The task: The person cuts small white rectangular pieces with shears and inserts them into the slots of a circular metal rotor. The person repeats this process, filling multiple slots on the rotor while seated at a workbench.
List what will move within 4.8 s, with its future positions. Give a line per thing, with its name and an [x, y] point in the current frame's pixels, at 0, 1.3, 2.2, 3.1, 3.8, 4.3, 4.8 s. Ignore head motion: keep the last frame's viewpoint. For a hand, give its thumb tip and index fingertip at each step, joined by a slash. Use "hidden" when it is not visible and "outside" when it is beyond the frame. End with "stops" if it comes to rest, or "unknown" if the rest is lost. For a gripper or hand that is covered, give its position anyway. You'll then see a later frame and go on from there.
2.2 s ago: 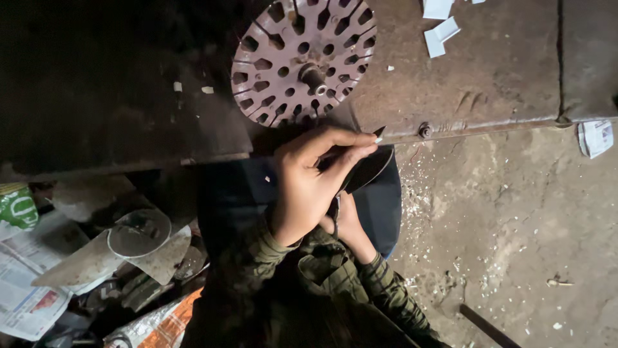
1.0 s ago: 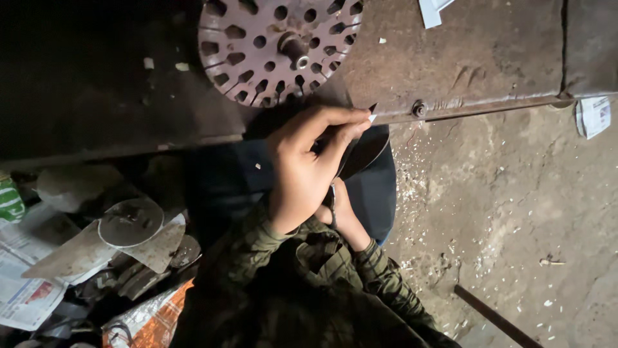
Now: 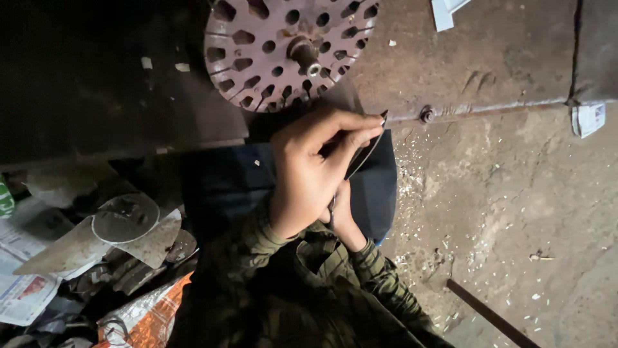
large metal shears: [349, 172] [353, 159] [283, 219] [326, 225] stops
pinkish slotted metal rotor with shaft: [292, 41] [292, 41] [292, 41] [292, 41] [292, 41] [341, 6] [372, 27]
small white rectangular piece: [383, 123] hidden hidden [413, 203] [382, 187] [396, 155] [409, 122]
left hand: [365, 128]/[370, 119] [385, 142]/[383, 135] [430, 263]/[454, 258] [398, 219]/[404, 206] [382, 176]/[348, 168] [305, 35]/outside [344, 68]/[366, 3]
right hand: [304, 197]/[312, 179] [308, 189]/[317, 162] [357, 223]/[355, 197] [418, 211]/[424, 196] [378, 208]/[399, 189] [334, 15]/outside [396, 71]/[466, 31]

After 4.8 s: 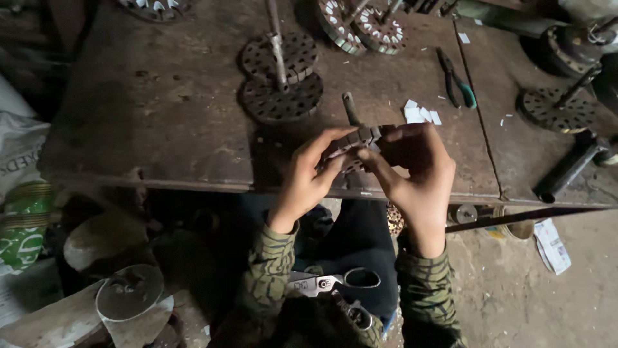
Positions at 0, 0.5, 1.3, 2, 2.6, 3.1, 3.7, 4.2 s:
large metal shears: [325, 284] [325, 284] [325, 284] [325, 284] [325, 284] [325, 284] [325, 284] [321, 304]
pinkish slotted metal rotor with shaft: [355, 147] [373, 151] [397, 185] [379, 203] [378, 199] [373, 177] [378, 140] [335, 144]
small white rectangular piece: [379, 171] [384, 157] [388, 190] [391, 213] [388, 206] [390, 191] [391, 127] [349, 127]
left hand: [344, 156]/[353, 130] [374, 169]/[365, 141] [365, 193]/[364, 178] [367, 241]/[382, 212] [368, 234]/[377, 205] [360, 213]/[382, 190] [340, 155]/[325, 130] [271, 158]/[266, 145]
right hand: [367, 150]/[389, 136] [388, 161]/[409, 135] [395, 200]/[419, 180] [384, 244]/[411, 235] [390, 238]/[413, 232] [391, 208]/[409, 199] [388, 134]/[405, 108] [345, 326]/[349, 297]

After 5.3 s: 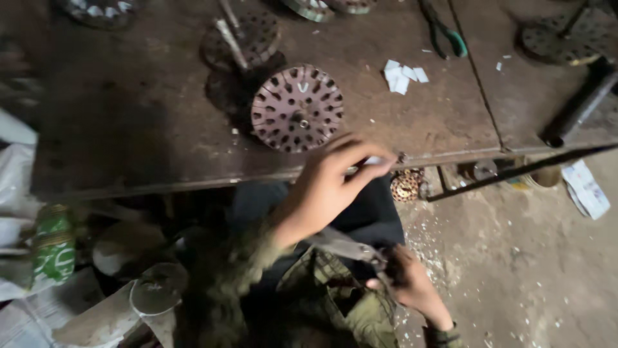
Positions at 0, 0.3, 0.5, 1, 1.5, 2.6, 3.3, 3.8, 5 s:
large metal shears: [367, 254] [353, 225] [325, 219] [321, 229] [321, 239] [325, 242] [324, 238] [324, 237] [338, 231]
small white rectangular piece: [375, 160] [319, 166] [319, 165] [315, 168] [319, 170] [318, 170] [310, 180] [351, 165] [329, 162]
left hand: [379, 169]/[382, 160] [324, 170]/[323, 157] [318, 170]/[320, 161] [314, 169]/[311, 162] [311, 173]/[310, 167] [310, 174]/[308, 167] [309, 182]/[303, 168] [350, 170]/[330, 171] [321, 171]/[323, 142]
right hand: [372, 281]/[382, 255] [344, 260]/[351, 228] [320, 259]/[311, 241] [299, 250]/[298, 234] [300, 251]/[304, 242] [308, 260]/[307, 251] [309, 259]/[305, 244] [311, 261]/[309, 246] [313, 261]/[324, 259]

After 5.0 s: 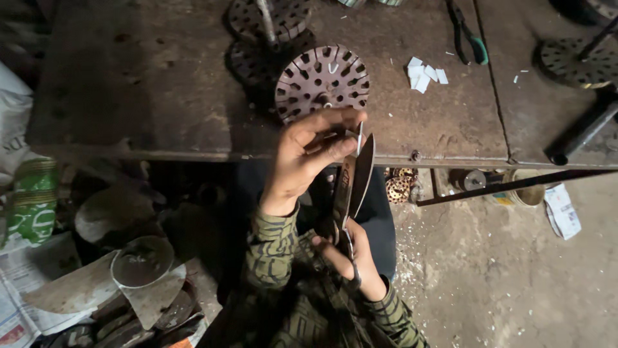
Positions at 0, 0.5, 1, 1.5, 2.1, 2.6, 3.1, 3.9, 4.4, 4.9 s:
large metal shears: [345, 217] [343, 227] [342, 233] [344, 238] [354, 230] [355, 226] [352, 231] [348, 233] [348, 243] [345, 243]
small white rectangular piece: [359, 138] [361, 155] [360, 159] [358, 174] [371, 169] [351, 154] [367, 141] [370, 158] [367, 169] [344, 148]
left hand: [352, 145]/[358, 117] [353, 157]/[357, 142] [351, 159]/[353, 144] [351, 175]/[349, 166] [362, 179]/[360, 153] [343, 157]/[335, 146] [365, 145]/[377, 127] [366, 170]/[373, 151] [362, 182]/[361, 165] [343, 152]/[343, 145]
right hand: [317, 243]/[328, 242] [324, 253]/[333, 253] [325, 258]/[333, 255] [327, 253]/[336, 253] [331, 240]/[334, 232] [332, 245]/[334, 243] [329, 251]/[341, 247] [324, 257]/[336, 253] [325, 253]/[337, 257] [334, 265]/[343, 264]

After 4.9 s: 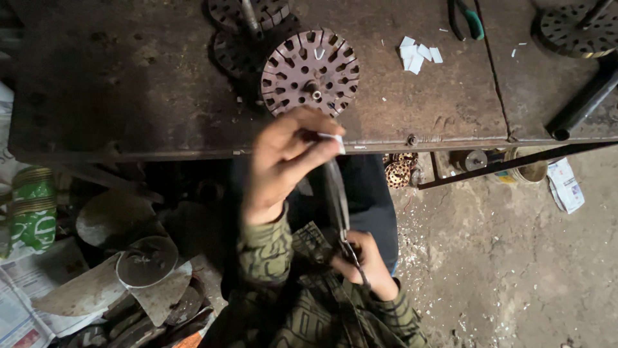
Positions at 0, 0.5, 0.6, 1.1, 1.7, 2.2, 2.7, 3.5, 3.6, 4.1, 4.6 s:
large metal shears: [344, 235] [329, 269] [324, 272] [315, 265] stops
pinkish slotted metal rotor with shaft: [310, 77] [310, 77] [310, 77] [310, 77] [310, 77] [310, 77] [310, 77] [285, 85] [290, 84] [310, 89] [306, 90]
small white rectangular piece: [334, 142] [376, 179] [388, 180] [407, 185] [417, 183] [422, 182] [400, 164] hidden hidden hidden [315, 74]
left hand: [332, 147]/[333, 139] [361, 184]/[355, 170] [374, 186]/[370, 172] [392, 189]/[398, 179] [409, 187]/[414, 173] [414, 178]/[416, 168] [396, 175]/[381, 168] [252, 89]/[232, 56] [257, 93]/[243, 57] [280, 100]/[275, 62] [271, 100]/[264, 65]
right hand: [334, 257]/[343, 255] [360, 286]/[343, 252] [350, 286]/[336, 257] [405, 236]/[420, 219] [423, 193]/[436, 185] [433, 193]/[437, 183] [405, 178]/[413, 165] [284, 68]/[290, 58] [291, 69]/[295, 58] [318, 71]/[332, 71] [305, 83]/[347, 38]

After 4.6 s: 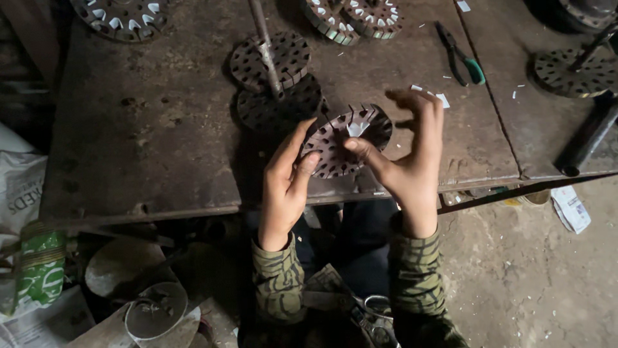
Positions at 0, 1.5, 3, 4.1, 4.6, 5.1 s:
large metal shears: [346, 304] [346, 304] [346, 304] [339, 307] [359, 309] [423, 303]
pinkish slotted metal rotor with shaft: [346, 141] [341, 226] [341, 133] [325, 134] stops
small white rectangular piece: [356, 130] [359, 234] [360, 113] [349, 116] stops
left hand: [316, 153]/[309, 121] [328, 249]/[341, 218] [303, 145]/[291, 118] [455, 170]/[453, 128] [442, 136]/[444, 130] [449, 147]/[451, 136]
right hand: [349, 139]/[390, 102] [343, 254]/[365, 220] [349, 123]/[379, 88] outside/[375, 316] [384, 332]/[382, 321] [415, 326]/[419, 322]

